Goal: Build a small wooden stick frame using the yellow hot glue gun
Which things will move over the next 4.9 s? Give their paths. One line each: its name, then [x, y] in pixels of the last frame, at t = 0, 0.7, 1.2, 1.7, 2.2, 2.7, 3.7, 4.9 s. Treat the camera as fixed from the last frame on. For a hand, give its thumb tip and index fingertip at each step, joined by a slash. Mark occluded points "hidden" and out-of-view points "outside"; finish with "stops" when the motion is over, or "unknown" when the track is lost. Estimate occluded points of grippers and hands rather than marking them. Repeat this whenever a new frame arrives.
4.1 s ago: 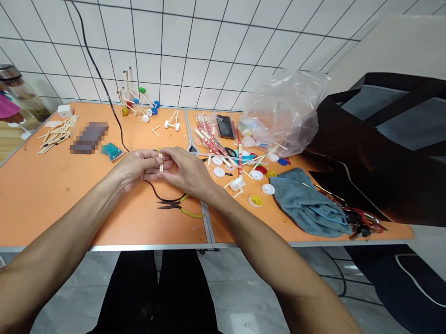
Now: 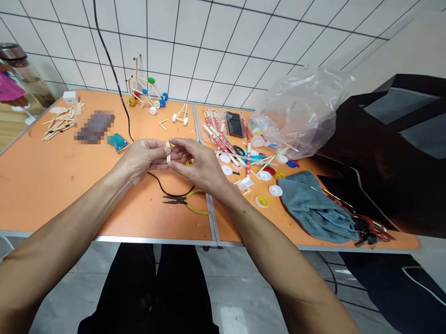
yellow-handled pliers: [183, 200] [183, 200] [183, 200] [183, 200] [183, 200] [183, 200] [183, 200] [194, 154]
pair of short wooden sticks: [168, 153] [168, 152] [170, 151] [170, 152] [169, 152] [173, 159] [174, 161] [166, 148]
left hand: [181, 147]/[170, 149] [181, 142]/[170, 148] [186, 151]/[173, 151] [185, 155]/[174, 154] [184, 154]/[171, 154] [175, 165]/[177, 162] [181, 167]/[176, 164] [175, 152]/[169, 153]
right hand: [170, 160]/[163, 142] [169, 160]/[163, 142] [171, 159]/[167, 141] [172, 159]/[166, 144] [170, 160]/[164, 144] [173, 154]/[171, 154] [175, 153]/[179, 158] [203, 162]/[205, 173]

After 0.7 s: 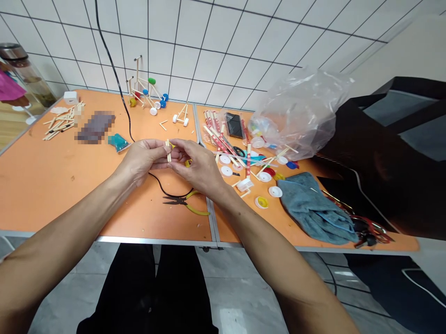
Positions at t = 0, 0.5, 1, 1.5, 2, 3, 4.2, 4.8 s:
yellow-handled pliers: [183, 200] [183, 200] [183, 200] [183, 200] [183, 200] [183, 200] [195, 155] [169, 146]
pair of short wooden sticks: [169, 152] [171, 152] [171, 153] [169, 152] [173, 160] [175, 161] [166, 149] [163, 137]
left hand: [182, 143]/[171, 149] [187, 152]/[174, 151] [186, 155]/[174, 154] [185, 155]/[172, 154] [175, 166]/[178, 163] [182, 168]/[177, 165] [175, 153]/[170, 153] [172, 141]/[167, 142]
right hand: [170, 160]/[164, 143] [172, 159]/[167, 142] [173, 160]/[167, 144] [171, 160]/[165, 145] [174, 155]/[171, 154] [176, 154]/[179, 158] [203, 163]/[206, 174] [168, 154]/[172, 157]

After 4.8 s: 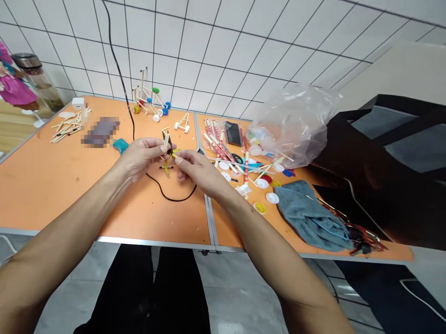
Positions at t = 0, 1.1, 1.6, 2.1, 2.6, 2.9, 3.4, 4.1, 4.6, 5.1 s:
yellow-handled pliers: [171, 151] [183, 151] [183, 153] [183, 154] [180, 157] [183, 155] [182, 155] [181, 157] [183, 156] [184, 154]
pair of short wooden sticks: [166, 142] [171, 148] [172, 150] stops
left hand: [174, 147]/[169, 147] [174, 155]/[173, 155] [173, 160]/[174, 157] [174, 159]/[172, 158] [171, 160]/[172, 161] [170, 160]/[171, 161] [169, 161]/[172, 162] [170, 163]/[170, 164] [173, 162]/[172, 162] [172, 159]/[173, 159]
right hand: [170, 159]/[173, 161] [174, 152]/[173, 166] [173, 155]/[174, 165] [173, 156]/[177, 169] [173, 160]/[178, 168] [177, 159]/[181, 167] [176, 160]/[180, 166] [175, 161]/[181, 168] [176, 160]/[181, 164] [179, 157]/[179, 162]

